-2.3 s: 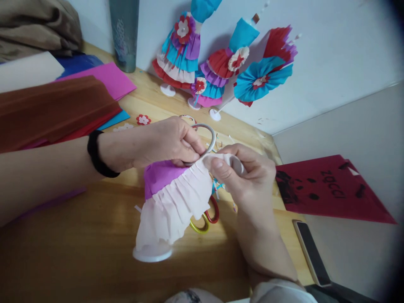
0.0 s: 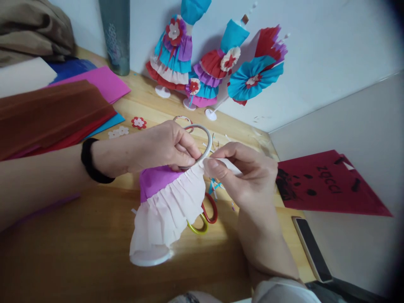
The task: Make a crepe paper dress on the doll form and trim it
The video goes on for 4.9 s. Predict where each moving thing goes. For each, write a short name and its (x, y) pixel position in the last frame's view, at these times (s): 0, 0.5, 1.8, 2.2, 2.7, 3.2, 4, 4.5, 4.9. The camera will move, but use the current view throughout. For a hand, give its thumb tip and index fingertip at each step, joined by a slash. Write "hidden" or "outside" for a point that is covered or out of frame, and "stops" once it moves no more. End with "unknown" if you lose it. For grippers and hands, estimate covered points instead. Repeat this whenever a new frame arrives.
pale pink pleated crepe paper strip: (176, 202) (176, 202) (176, 203) (175, 204) (174, 207) (178, 203) (188, 185) (186, 193) (184, 198)
thin white tape roll: hidden hidden (195, 147) (197, 148) (198, 149) (199, 146) (185, 134) (189, 141) (192, 147)
right hand: (207, 161)/(211, 167) (204, 162)/(207, 169) (207, 162)/(212, 169) (207, 162)/(211, 172) (206, 161)/(213, 173) (213, 158)/(214, 162) (218, 156)/(216, 166) (234, 137)/(216, 133) (215, 149)/(218, 152)

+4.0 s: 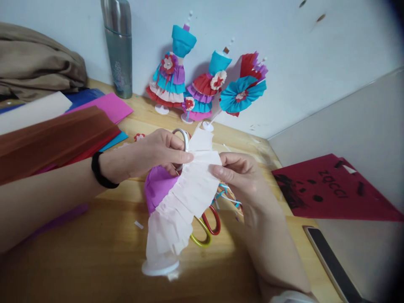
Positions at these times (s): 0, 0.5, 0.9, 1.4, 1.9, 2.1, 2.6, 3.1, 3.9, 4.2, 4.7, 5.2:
pale pink pleated crepe paper strip: (186, 195) (184, 202) (183, 207) (180, 214) (176, 216) stops
thin white tape roll: (181, 149) (185, 154) (187, 160) (189, 162) stops
left hand: (193, 161)/(179, 171) (194, 174)/(179, 181) (201, 176)/(179, 183) (193, 177)/(178, 183) (193, 176)/(179, 186) (192, 177)/(178, 186) (189, 176)/(179, 187) (192, 178)/(177, 185) (191, 174)/(178, 183) (189, 172)/(176, 183) (191, 170)/(178, 181) (189, 174)/(176, 183)
right hand: (210, 167)/(211, 176) (223, 150)/(209, 146) (208, 161)/(212, 163) (200, 170)/(204, 159) (198, 174)/(203, 180) (196, 181)/(203, 187) (195, 181)/(204, 187) (200, 173)/(205, 177) (199, 176)/(204, 179) (201, 177)/(207, 186) (201, 177)/(204, 183) (204, 173)/(203, 179)

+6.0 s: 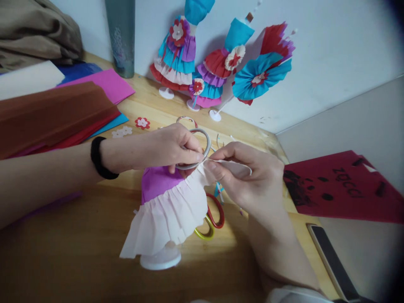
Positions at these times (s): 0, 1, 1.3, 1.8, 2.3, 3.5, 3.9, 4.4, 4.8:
left hand: (199, 160)/(183, 170) (200, 161)/(183, 170) (198, 161)/(182, 170) (202, 161)/(183, 171) (200, 160)/(184, 172) (200, 165)/(182, 173) (201, 167)/(182, 176) (193, 167)/(179, 171) (194, 164)/(181, 174)
right hand: (208, 162)/(212, 168) (207, 161)/(213, 170) (207, 161)/(213, 164) (207, 163)/(212, 169) (209, 161)/(212, 168) (202, 163)/(212, 167) (202, 164)/(209, 168) (209, 154)/(222, 167) (207, 160)/(216, 168)

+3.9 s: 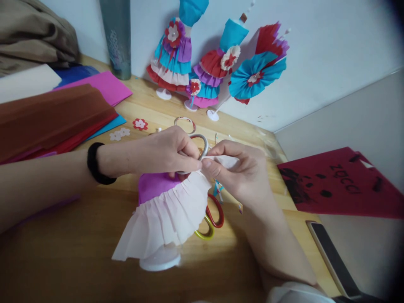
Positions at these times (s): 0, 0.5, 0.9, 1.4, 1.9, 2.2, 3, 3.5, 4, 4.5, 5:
right hand: (199, 163)/(206, 168) (206, 153)/(219, 166) (204, 160)/(213, 168) (208, 157)/(213, 161) (202, 162)/(208, 169) (201, 159)/(207, 166) (204, 158)/(210, 165) (200, 160)/(208, 167) (197, 160)/(207, 165) (198, 157)/(212, 164) (203, 159)/(215, 163)

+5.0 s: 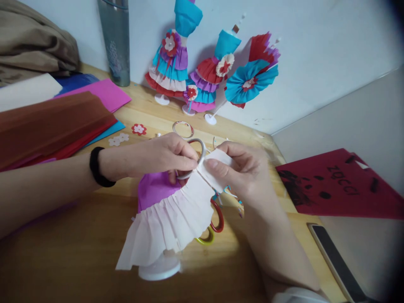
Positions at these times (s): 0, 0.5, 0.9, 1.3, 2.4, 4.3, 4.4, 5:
pale pink pleated crepe paper strip: (177, 214) (178, 214) (177, 215) (172, 220) (175, 217) (209, 220) (207, 217) (136, 214)
thin white tape roll: (191, 158) (192, 157) (193, 157) (194, 156) (196, 154) (227, 146) (223, 144) (190, 147)
left hand: (195, 169)/(181, 180) (198, 167)/(180, 180) (196, 166)/(182, 180) (191, 170)/(176, 179) (193, 168)/(176, 175) (179, 271)/(176, 259) (174, 280)/(176, 261) (84, 211)/(86, 212)
right hand: (200, 163)/(212, 168) (205, 163)/(213, 172) (200, 165)/(209, 171) (198, 170)/(210, 173) (200, 167)/(211, 169) (201, 138)/(219, 169) (196, 138)/(217, 169) (145, 141)/(181, 173)

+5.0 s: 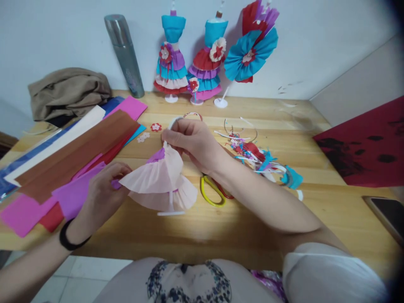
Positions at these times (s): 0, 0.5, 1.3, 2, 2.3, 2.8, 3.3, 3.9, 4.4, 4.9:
pale pink pleated crepe paper strip: (157, 175) (157, 185) (162, 183) (162, 180) (161, 176) (161, 180) (160, 180) (154, 181) (158, 183) (154, 182)
thin white tape roll: (174, 128) (179, 152) (185, 146) (185, 144) (185, 145) (183, 148) (192, 152) (192, 158) stops
left hand: (131, 179)/(132, 179) (135, 183)/(125, 192) (162, 210)/(167, 213) (166, 163)/(176, 166) (152, 159)/(163, 160) (148, 161)/(157, 163) (143, 162)/(153, 161) (143, 160)/(150, 162) (159, 170)/(159, 171) (152, 162)/(152, 168)
right hand: (148, 128)/(173, 144) (168, 164)/(181, 170) (166, 163)/(177, 163) (166, 162)/(182, 165) (171, 162)/(186, 166) (172, 164)/(183, 167) (177, 166)/(187, 170) (178, 172)/(184, 176) stops

